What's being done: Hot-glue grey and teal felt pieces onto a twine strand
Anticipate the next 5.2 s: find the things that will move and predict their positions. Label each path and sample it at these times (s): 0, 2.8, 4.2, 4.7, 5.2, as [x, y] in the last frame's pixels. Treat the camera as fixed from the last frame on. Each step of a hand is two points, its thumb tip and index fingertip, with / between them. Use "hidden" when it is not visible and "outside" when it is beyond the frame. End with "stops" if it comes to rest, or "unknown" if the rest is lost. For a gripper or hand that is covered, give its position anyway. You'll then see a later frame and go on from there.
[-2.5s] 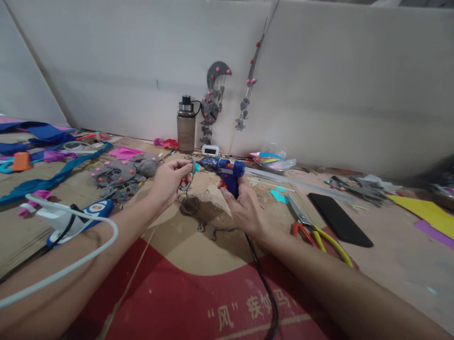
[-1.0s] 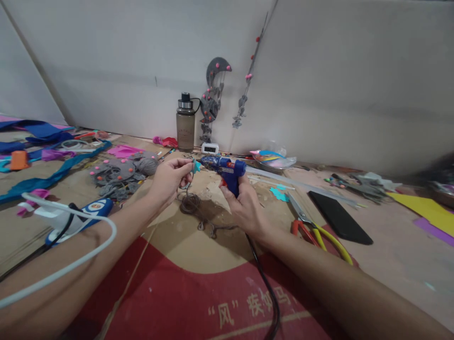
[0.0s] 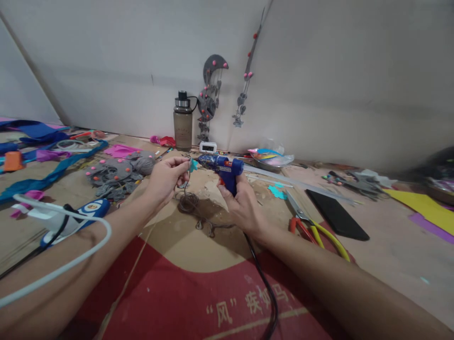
blue hot glue gun: [227, 169] [228, 170] [233, 168] [220, 181] hidden
right hand: [222, 185]/[220, 173] [222, 185]/[221, 180] [227, 182]/[228, 175] [222, 176]/[229, 175] [202, 167]/[204, 167]

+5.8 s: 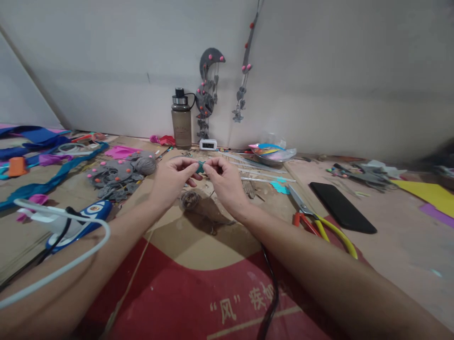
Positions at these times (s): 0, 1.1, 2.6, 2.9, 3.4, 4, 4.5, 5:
small teal felt star: [201, 167] [202, 169] [199, 169] [200, 169] [200, 170] [200, 180] stops
left hand: [201, 164]/[200, 166] [203, 166]/[200, 166] [201, 166]/[197, 167] [202, 166]/[198, 168] [201, 165]/[199, 170] [203, 173]/[198, 179] [196, 167]/[199, 174] [192, 167]/[187, 175]
right hand: [205, 165]/[205, 168] [206, 164]/[207, 173] [203, 168]/[203, 177] [203, 168]/[205, 177] [203, 167]/[205, 164] [203, 177]/[204, 180] [205, 176]/[206, 179] [206, 176]/[208, 181]

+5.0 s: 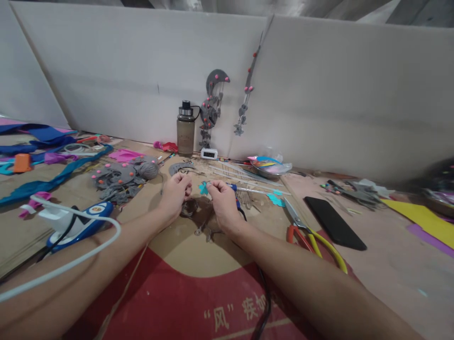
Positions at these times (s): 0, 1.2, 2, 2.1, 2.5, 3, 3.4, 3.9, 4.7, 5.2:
small teal felt star: [204, 188] [200, 190] [201, 189] [201, 190] [203, 189] [203, 188] [203, 188] [205, 187] [181, 170] [178, 166]
left hand: [194, 175]/[189, 182] [193, 174]/[194, 181] [192, 174]/[196, 177] [191, 175]/[197, 176] [204, 183]/[204, 186] [206, 182]/[203, 184] [205, 182]/[203, 184] [206, 182]/[204, 184] [182, 165]/[179, 168] [179, 161]/[175, 164]
right hand: [207, 184]/[208, 189] [204, 186]/[205, 190] [206, 186]/[206, 190] [206, 186]/[206, 189] [207, 185]/[207, 189] [207, 184]/[206, 188] [206, 184]/[206, 188] [208, 183]/[208, 187] [199, 185]/[193, 190] [197, 198]/[198, 207]

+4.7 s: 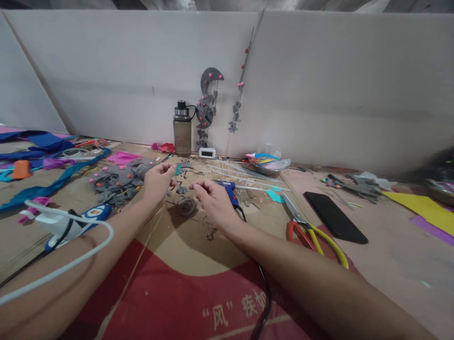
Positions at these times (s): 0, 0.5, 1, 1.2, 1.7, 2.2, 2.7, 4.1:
blue hot glue gun: [229, 190] [227, 188] [226, 187] [228, 167] [216, 172] stops
right hand: [195, 185]/[190, 189] [192, 197]/[194, 207] [225, 196]/[231, 196] [224, 182]/[223, 176] [214, 186]/[210, 182] [212, 187]/[210, 184] [211, 187]/[210, 181] [211, 188]/[211, 178]

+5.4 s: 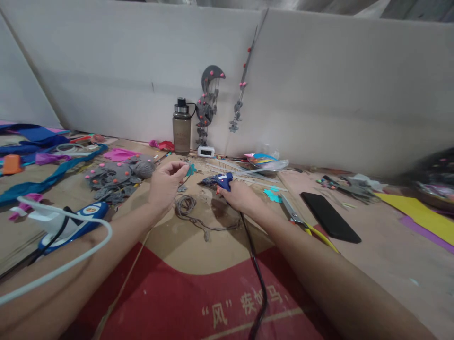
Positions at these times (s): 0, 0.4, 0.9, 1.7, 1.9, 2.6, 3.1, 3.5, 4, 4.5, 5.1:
blue hot glue gun: [222, 180] [231, 186] hidden hidden hidden hidden hidden hidden hidden hidden hidden
small teal felt star: [191, 170] [195, 172] [195, 171] [198, 173] [197, 173] [199, 175] [199, 176] [201, 177] [201, 180] [200, 184] [201, 186]
left hand: [191, 166]/[188, 168] [193, 171]/[192, 171] [197, 166]/[192, 169] [199, 169]/[197, 172] [199, 172]/[196, 174] [199, 173]/[197, 174] [200, 175]/[198, 176] [202, 175]/[201, 177] [202, 177]/[201, 178] [200, 181]/[200, 182] [203, 183]/[201, 185]
right hand: [219, 187]/[229, 193] [197, 178]/[206, 172] [201, 172]/[200, 173] [203, 173]/[202, 177] [202, 173]/[202, 178] [204, 172]/[205, 174] [205, 172]/[203, 173] [207, 174]/[206, 176] [205, 177]/[205, 179] [204, 180]/[204, 184] [205, 182]/[205, 185]

